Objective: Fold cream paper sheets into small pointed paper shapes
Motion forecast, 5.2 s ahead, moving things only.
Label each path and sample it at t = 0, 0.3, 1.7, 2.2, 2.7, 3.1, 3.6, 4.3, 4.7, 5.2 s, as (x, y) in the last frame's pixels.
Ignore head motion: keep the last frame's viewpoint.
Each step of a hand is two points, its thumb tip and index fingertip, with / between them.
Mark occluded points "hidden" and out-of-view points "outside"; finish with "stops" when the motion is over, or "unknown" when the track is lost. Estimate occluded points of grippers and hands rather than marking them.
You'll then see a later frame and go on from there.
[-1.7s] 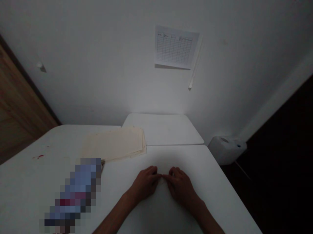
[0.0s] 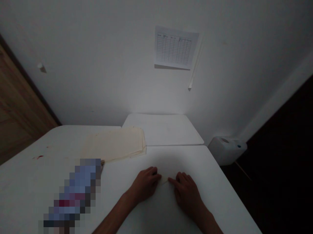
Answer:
small folded cream paper: (162, 179) (160, 179) (149, 173) (149, 169) (150, 170) (153, 171) (155, 175) (154, 178) stops
left hand: (157, 180)/(160, 181) (153, 172)/(157, 170) (136, 181)/(138, 176) (138, 164)/(135, 156) (141, 169)/(144, 163) (144, 174)/(151, 166) (148, 175)/(154, 170) (143, 174)/(146, 171) (140, 174)/(146, 173) (144, 175)/(149, 175)
right hand: (177, 187)/(168, 180) (176, 185)/(169, 180) (163, 174)/(161, 173) (161, 172)/(158, 167) (158, 174)/(157, 164) (160, 175)/(161, 159) (165, 170)/(162, 167) (165, 171)/(162, 169) (167, 175)/(162, 172) (169, 175)/(163, 167)

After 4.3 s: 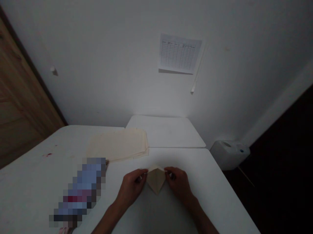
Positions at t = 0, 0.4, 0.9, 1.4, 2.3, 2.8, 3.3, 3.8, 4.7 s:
small folded cream paper: (156, 179) (156, 178) (158, 179) (165, 183) (163, 196) (161, 200) (161, 198) (159, 199) (158, 191)
left hand: (146, 175)/(149, 172) (143, 175)/(149, 173) (147, 176)/(152, 176) (151, 183)/(158, 182) (159, 181)/(159, 186) (158, 182)/(159, 188) (158, 181)/(158, 188) (156, 179)/(156, 185) (153, 176)/(153, 184)
right hand: (167, 173)/(164, 171) (169, 177)/(164, 173) (171, 177)/(165, 168) (169, 167)/(167, 167) (164, 172)/(164, 167) (162, 173)/(163, 169) (161, 174)/(163, 169) (160, 176)/(161, 171) (163, 174)/(163, 172)

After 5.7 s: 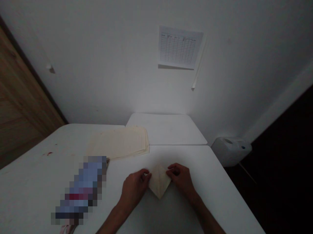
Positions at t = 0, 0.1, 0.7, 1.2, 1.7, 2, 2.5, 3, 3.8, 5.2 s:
left hand: (150, 174)/(150, 175) (149, 175)/(149, 174) (153, 182)/(155, 185) (155, 190)/(158, 191) (156, 193)/(160, 190) (154, 192)/(160, 189) (158, 192)/(160, 194) (157, 193)/(160, 176) (158, 193)/(162, 172) (158, 193)/(160, 177)
right hand: (167, 172)/(167, 170) (167, 172)/(166, 171) (166, 176)/(164, 177) (166, 183)/(164, 184) (166, 184)/(163, 185) (165, 185)/(163, 185) (166, 183)/(163, 184) (167, 182)/(162, 177) (165, 184)/(157, 167) (173, 185)/(170, 183)

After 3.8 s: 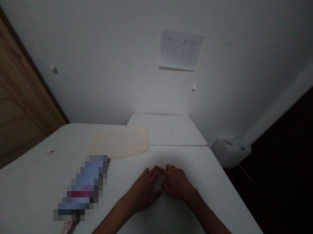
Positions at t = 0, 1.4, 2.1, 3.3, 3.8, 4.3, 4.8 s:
left hand: (157, 193)/(162, 172) (158, 193)/(159, 177) (158, 193)/(160, 175) (148, 202)/(150, 186) (143, 209)/(145, 191) (147, 189)/(151, 189) (152, 206)/(159, 200)
right hand: (165, 184)/(157, 167) (173, 185)/(170, 183) (161, 173)/(155, 169) stops

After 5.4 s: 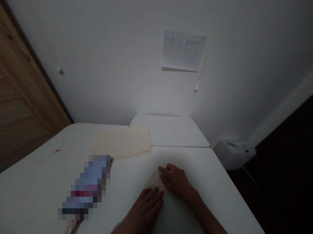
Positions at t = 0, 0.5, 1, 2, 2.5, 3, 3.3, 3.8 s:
small folded cream paper: (157, 181) (162, 182) (163, 183) (161, 189) (160, 189) (159, 188) stops
left hand: (153, 212)/(167, 203) (159, 200)/(163, 197) (157, 202)/(163, 198) (148, 187)/(151, 189) (148, 183)/(148, 188) (148, 184)/(150, 184) (148, 184)/(150, 184) (144, 191)/(159, 184)
right hand: (163, 176)/(159, 169) (172, 187)/(166, 184) (172, 190)/(168, 191) (173, 186)/(170, 183) (172, 182)/(170, 175) (169, 187)/(163, 184) (163, 193)/(157, 188) (164, 194)/(157, 188)

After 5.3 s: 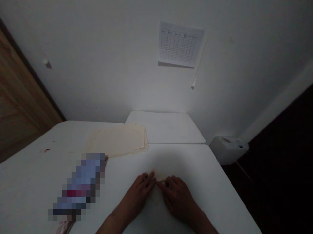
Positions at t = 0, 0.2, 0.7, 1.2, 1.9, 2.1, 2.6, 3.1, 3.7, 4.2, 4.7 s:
small folded cream paper: (156, 187) (156, 187) (158, 186) (155, 186) (152, 186) stops
left hand: (139, 192)/(156, 181) (139, 192)/(156, 181) (138, 192)/(156, 181) (140, 190)/(154, 184) (137, 195)/(149, 186) (136, 194)/(145, 188) (134, 195)/(139, 192) (137, 196)/(144, 189) (133, 199)/(145, 187) stops
right hand: (165, 193)/(157, 184) (164, 194)/(157, 184) (173, 190)/(168, 181) (163, 186)/(158, 184) (159, 187)/(156, 186) (159, 187)/(155, 186) (159, 187)/(156, 186) (158, 188)/(156, 187) (151, 180)/(151, 180) (153, 185)/(150, 179) (155, 180)/(153, 169)

